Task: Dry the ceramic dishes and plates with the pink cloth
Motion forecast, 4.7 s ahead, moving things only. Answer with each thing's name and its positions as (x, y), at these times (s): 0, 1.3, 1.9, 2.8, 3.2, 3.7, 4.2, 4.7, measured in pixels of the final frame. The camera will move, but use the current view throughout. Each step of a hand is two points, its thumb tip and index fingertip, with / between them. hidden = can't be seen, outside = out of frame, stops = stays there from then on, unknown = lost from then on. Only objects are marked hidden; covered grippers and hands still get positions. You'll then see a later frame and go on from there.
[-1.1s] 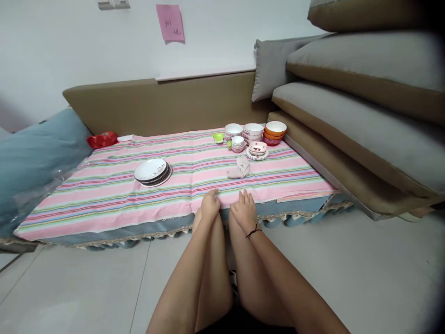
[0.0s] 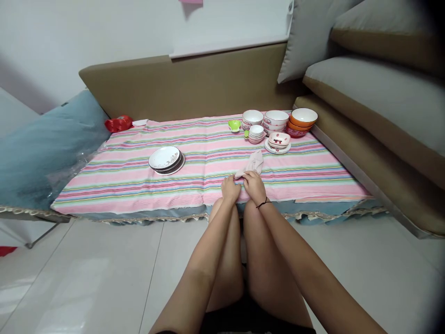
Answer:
pink cloth: (253, 164) (236, 183) (228, 162) (223, 162) (225, 155) (221, 159) (220, 160) (217, 164)
left hand: (238, 185)/(235, 175) (232, 170)/(226, 177) (216, 151)/(215, 152) (214, 151)/(214, 155) (215, 149)/(217, 154) (201, 146)/(201, 150) (214, 145)/(218, 146) (218, 144)/(217, 137)
right hand: (246, 179)/(240, 177) (243, 176)/(241, 172) (229, 149)/(228, 145) (221, 147)/(219, 153) (232, 140)/(226, 141) (228, 146)/(230, 146) (211, 152)/(205, 152) (223, 144)/(220, 144)

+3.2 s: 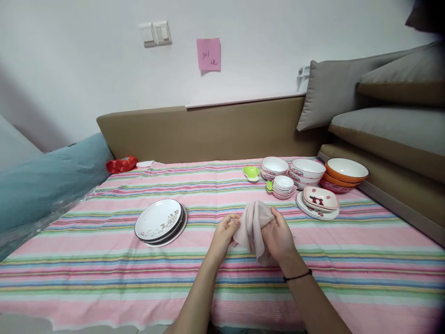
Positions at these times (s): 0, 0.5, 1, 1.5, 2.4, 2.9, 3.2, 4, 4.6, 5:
pink cloth: (255, 227) (248, 232) (253, 246) (246, 249) (274, 224) (267, 243) (262, 246) (264, 243) (258, 245) (281, 227)
white floral plate with dark rim: (158, 219) (158, 219) (158, 219) (158, 219) (158, 219) (158, 219) (158, 219) (156, 220) (154, 216) (217, 215)
left hand: (241, 218)/(242, 222) (219, 210)/(218, 214) (242, 218)/(248, 217) (248, 215)/(245, 200) (205, 218)/(207, 213) (178, 228)/(172, 221) (177, 228)/(174, 222) (170, 225)/(172, 221) (160, 226)/(164, 216) (218, 223)/(224, 217)
right hand: (268, 205)/(257, 204) (260, 213)/(261, 209) (238, 232)/(225, 221) (256, 214)/(248, 210) (307, 203)/(287, 195) (275, 215)/(270, 212) (264, 226)/(265, 218) (270, 215)/(265, 213) (264, 223)/(263, 218) (314, 211)/(302, 200)

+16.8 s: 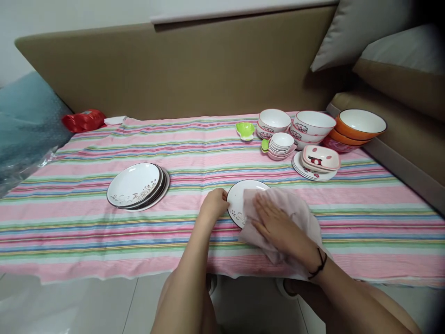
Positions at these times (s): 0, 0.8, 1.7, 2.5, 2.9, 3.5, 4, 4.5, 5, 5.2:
pink cloth: (285, 221) (288, 223) (292, 226) (288, 227) (297, 237) (294, 223) (292, 223) (293, 228) stops
white floral plate with dark rim: (250, 204) (252, 205) (253, 204) (253, 203) (254, 198) (254, 198) (254, 195) (251, 198) stops
left hand: (225, 205)/(229, 202) (226, 206)/(229, 201) (227, 207)/(231, 201) (226, 205)/(232, 201) (229, 186)/(227, 179) (237, 204)/(233, 189) (238, 202)/(236, 188) (231, 198)/(231, 181) (227, 195)/(222, 178) (235, 204)/(226, 193)
right hand: (252, 219)/(249, 200) (268, 223)/(262, 204) (265, 233)/(251, 217) (251, 246)/(241, 220) (288, 221)/(278, 202) (255, 233)/(243, 219) (252, 237)/(246, 214) (259, 236)/(239, 220) (265, 227)/(247, 213) (267, 224)/(253, 206)

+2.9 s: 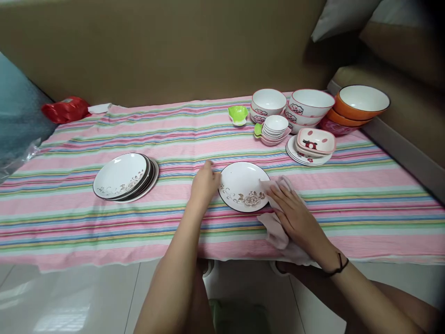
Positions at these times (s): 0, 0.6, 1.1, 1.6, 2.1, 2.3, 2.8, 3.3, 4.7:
pink cloth: (285, 223) (281, 210) (280, 210) (281, 214) (279, 215) (281, 214) (281, 213) (282, 214) (276, 224)
left hand: (218, 175)/(217, 167) (227, 192)/(224, 177) (227, 191)/(226, 176) (221, 187)/(221, 169) (216, 184)/(212, 166) (225, 193)/(217, 182) (223, 189)/(219, 173) (223, 184)/(218, 177) (239, 188)/(229, 192)
right hand: (277, 208)/(268, 190) (243, 221)/(231, 207) (240, 225)/(236, 203) (248, 223)/(228, 209) (254, 215)/(237, 202) (256, 211)/(243, 194) (237, 220)/(238, 196) (245, 201)/(238, 190) (280, 195)/(280, 196)

